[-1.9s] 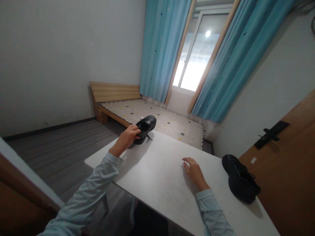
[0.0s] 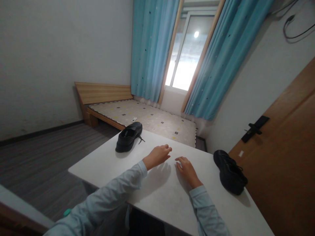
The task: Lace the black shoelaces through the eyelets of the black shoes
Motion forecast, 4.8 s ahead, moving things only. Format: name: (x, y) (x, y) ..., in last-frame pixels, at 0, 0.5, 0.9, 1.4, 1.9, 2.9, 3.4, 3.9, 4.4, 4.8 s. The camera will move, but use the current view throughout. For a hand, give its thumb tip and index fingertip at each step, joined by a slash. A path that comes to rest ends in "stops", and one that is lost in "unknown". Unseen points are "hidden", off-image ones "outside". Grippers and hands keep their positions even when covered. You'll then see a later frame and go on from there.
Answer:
black shoe: (229, 172) (229, 172) (229, 172) (229, 170) (221, 167) (180, 156) (178, 158) (176, 158) (172, 154) (169, 154)
black shoelace: (232, 164) (232, 164) (232, 164) (231, 164) (224, 161) (182, 154) (181, 158) (178, 156) (174, 155) (175, 154)
left hand: (170, 157)/(171, 152) (167, 161)/(169, 160) (166, 161)/(169, 162) (167, 162)/(169, 163) (167, 162)/(169, 163) (170, 154)/(172, 152) (176, 161)/(179, 153) (172, 160)/(177, 152) (172, 159)/(176, 147) (171, 159)/(175, 148)
right hand: (178, 163)/(174, 161) (180, 163)/(178, 159) (211, 164)/(210, 157) (228, 177)/(230, 175) (219, 167)/(222, 169) (175, 168)/(176, 172) (170, 173)/(173, 175) (169, 173)/(170, 171) (174, 159)/(175, 157) (177, 156)/(177, 157)

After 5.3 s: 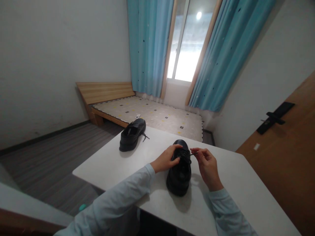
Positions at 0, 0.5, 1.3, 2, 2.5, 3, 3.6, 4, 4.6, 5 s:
black shoelace: (188, 155) (188, 159) (181, 153) (177, 150) (183, 156) stops
left hand: (179, 160)/(183, 147) (178, 160)/(182, 148) (175, 149)/(176, 149) (164, 140)/(163, 138) (183, 164)/(183, 157) (181, 161)/(181, 156) stops
right hand: (198, 151)/(197, 154) (209, 149)/(209, 153) (189, 157)/(188, 156) (187, 160)/(184, 155) (186, 161)/(184, 156) (186, 161)/(185, 156) (185, 162)/(182, 157) (183, 159)/(182, 158) (184, 158)/(182, 158) (186, 157)/(187, 157)

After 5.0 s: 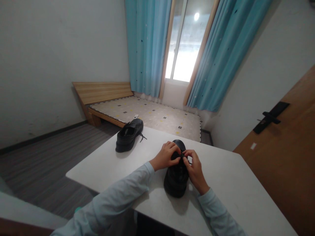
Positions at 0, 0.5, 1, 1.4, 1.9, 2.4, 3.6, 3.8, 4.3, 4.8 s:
black shoelace: (182, 156) (182, 157) (184, 155) (186, 158) (186, 163) (186, 163) (185, 155) stops
left hand: (180, 159)/(179, 155) (179, 159)/(180, 155) (180, 160)/(181, 156) (178, 160)/(180, 157) (175, 160)/(176, 159) (178, 152)/(177, 156) (179, 157)/(185, 151) stops
right hand: (185, 157)/(185, 157) (184, 158)/(182, 158) (186, 156)/(188, 156) (197, 152)/(198, 153) (206, 148)/(206, 150) (192, 153)/(192, 153) (185, 150)/(185, 153) (184, 150)/(185, 152) (187, 157)/(188, 150) (189, 153)/(191, 150)

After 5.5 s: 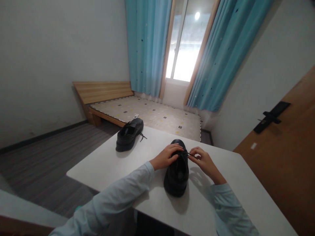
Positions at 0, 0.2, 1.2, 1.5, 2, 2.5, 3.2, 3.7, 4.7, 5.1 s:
black shoelace: (187, 154) (187, 152) (182, 154) (181, 154) (181, 153) (180, 153) (177, 152) (177, 153) (176, 152) (180, 153)
left hand: (179, 156)/(185, 152) (179, 156)/(185, 151) (178, 154)/(176, 152) (179, 156)/(177, 153) (179, 154)/(177, 153) (179, 153)/(177, 153) (172, 143)/(168, 142) (172, 144)/(170, 142) (173, 142)/(173, 150) (178, 152)/(174, 158)
right hand: (188, 156)/(191, 158) (191, 153)/(193, 154) (189, 156)/(188, 147) (183, 163)/(183, 149) (183, 162)/(183, 149) (182, 162)/(183, 148) (183, 163)/(183, 149) (183, 163)/(183, 150) (182, 163)/(185, 148) (182, 162)/(183, 153)

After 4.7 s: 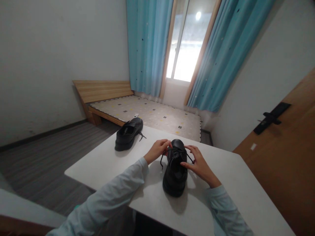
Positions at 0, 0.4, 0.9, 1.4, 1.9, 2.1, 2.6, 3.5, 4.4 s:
black shoelace: (174, 151) (179, 152) (179, 152) (181, 152) (182, 152) (182, 152) (181, 152) (183, 153) (183, 154)
left hand: (172, 141)/(171, 149) (177, 151)/(173, 157) (174, 151)/(175, 148) (175, 152)/(178, 145) (176, 152)/(178, 146) (175, 152)/(178, 146) (175, 151)/(178, 146) (174, 150)/(178, 147) (173, 148)/(178, 147)
right hand: (181, 162)/(183, 147) (181, 161)/(182, 152) (184, 154)/(184, 153) (185, 153)/(185, 155) (186, 151)/(185, 153) (185, 150)/(185, 153) (185, 152)/(184, 150) (187, 153)/(189, 152) (185, 153)/(188, 156)

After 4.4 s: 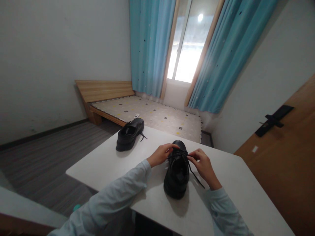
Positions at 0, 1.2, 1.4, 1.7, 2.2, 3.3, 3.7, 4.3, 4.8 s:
right hand: (187, 155)/(189, 158) (200, 150)/(201, 152) (202, 149)/(203, 151) (199, 149)/(203, 153) (187, 158)/(187, 148) (182, 165)/(183, 149) stops

